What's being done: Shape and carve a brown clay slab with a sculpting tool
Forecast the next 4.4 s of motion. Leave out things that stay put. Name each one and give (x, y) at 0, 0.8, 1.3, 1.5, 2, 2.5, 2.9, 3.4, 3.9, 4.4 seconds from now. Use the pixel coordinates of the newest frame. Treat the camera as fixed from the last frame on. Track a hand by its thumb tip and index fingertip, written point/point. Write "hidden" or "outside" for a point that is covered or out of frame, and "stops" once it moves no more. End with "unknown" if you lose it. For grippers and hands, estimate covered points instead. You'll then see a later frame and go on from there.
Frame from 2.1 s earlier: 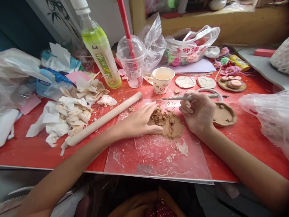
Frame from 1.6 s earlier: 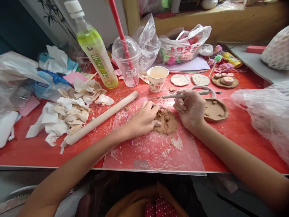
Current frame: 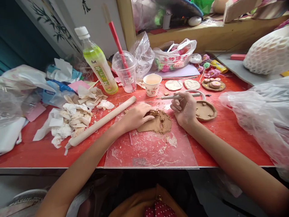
small brown clay lump: (149, 113) (137, 108) (135, 108) (136, 108) (129, 104) (121, 98) (118, 103) (118, 103) (128, 103) (135, 103)
left hand: (155, 118)/(157, 113) (145, 99)/(143, 107) (142, 98)/(140, 107) (141, 99)/(143, 104) (135, 91)/(124, 109) (127, 86)/(128, 86) (126, 98)/(118, 104) (126, 94)/(122, 99) unknown

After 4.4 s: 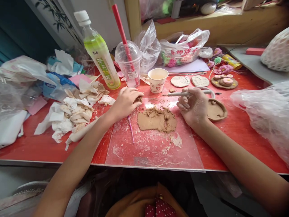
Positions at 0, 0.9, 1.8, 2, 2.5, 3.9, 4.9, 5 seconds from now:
grey sculpting tool: (187, 93) (185, 94) (215, 109) (204, 117) (196, 148) (179, 137) (192, 114) (200, 123)
left hand: (140, 102)/(144, 96) (149, 113)/(161, 104) (155, 122)/(162, 111) (156, 132)/(163, 111) (154, 132)/(163, 110) (146, 113)/(163, 111) (146, 112)/(161, 108) (146, 113)/(161, 109)
right hand: (188, 89)/(187, 92) (185, 90)/(181, 93) (203, 100)/(201, 107) (191, 115)/(189, 121) (185, 145)/(177, 145) (174, 136)/(163, 132) (183, 112)/(181, 113) (187, 123)/(184, 122)

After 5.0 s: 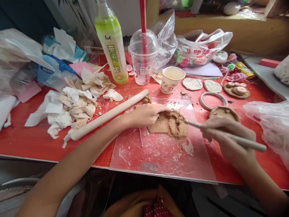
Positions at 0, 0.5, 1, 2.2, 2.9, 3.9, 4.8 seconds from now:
grey sculpting tool: (224, 134) (204, 154) (201, 154) (192, 128) (209, 144) (191, 151) (188, 117)
right hand: (206, 131)/(203, 130) (193, 149)/(182, 144) (190, 150)/(179, 143) (181, 127)/(172, 121) (195, 138)/(187, 139) (183, 147)/(170, 142) (180, 116)/(172, 115)

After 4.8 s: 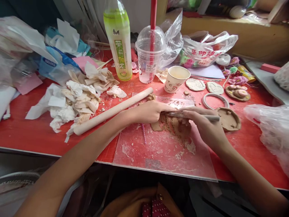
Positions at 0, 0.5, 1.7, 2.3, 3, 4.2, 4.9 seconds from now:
grey sculpting tool: (192, 116) (196, 143) (184, 143) (186, 127) (184, 147) (177, 129) (187, 152)
left hand: (163, 114)/(178, 115) (170, 113)/(177, 111) (174, 109)/(175, 111) stops
right hand: (184, 115)/(177, 114) (190, 140)/(179, 139) (175, 139)/(167, 135) (181, 125)/(172, 123) (176, 142)/(167, 141) (171, 126)/(163, 122) (180, 144)/(169, 146)

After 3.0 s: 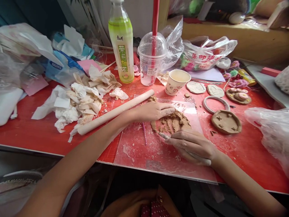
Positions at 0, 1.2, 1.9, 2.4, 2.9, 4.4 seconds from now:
grey sculpting tool: (184, 148) (177, 131) (187, 153) (181, 146) (177, 139) (204, 107)
left hand: (175, 111)/(176, 113) (175, 109)/(176, 115) (175, 110)/(178, 113) (176, 111)/(178, 112) (176, 111)/(179, 113) (179, 129)/(182, 106)
right hand: (177, 144)/(167, 143) (171, 127)/(164, 123) (181, 145)/(170, 147) (175, 139)/(165, 138) (172, 134)/(162, 130) (218, 105)/(220, 110)

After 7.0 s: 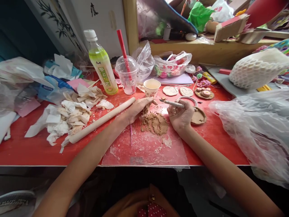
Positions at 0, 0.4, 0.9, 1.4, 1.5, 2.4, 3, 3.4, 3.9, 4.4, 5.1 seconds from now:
crumbly brown clay lump: (145, 110) (148, 109) (148, 111) (146, 112) (146, 112) (145, 113) (145, 113) (144, 108) (142, 109) (141, 111) (132, 101)
left hand: (153, 98)/(157, 105) (153, 98)/(153, 104) (154, 101)/(157, 103) (155, 105)/(155, 105) (155, 104)/(156, 106) (154, 108)/(154, 108) (156, 103)/(155, 108) (149, 101)/(151, 102) (151, 99)/(148, 104) (153, 97)/(153, 104) (136, 100)/(135, 95)

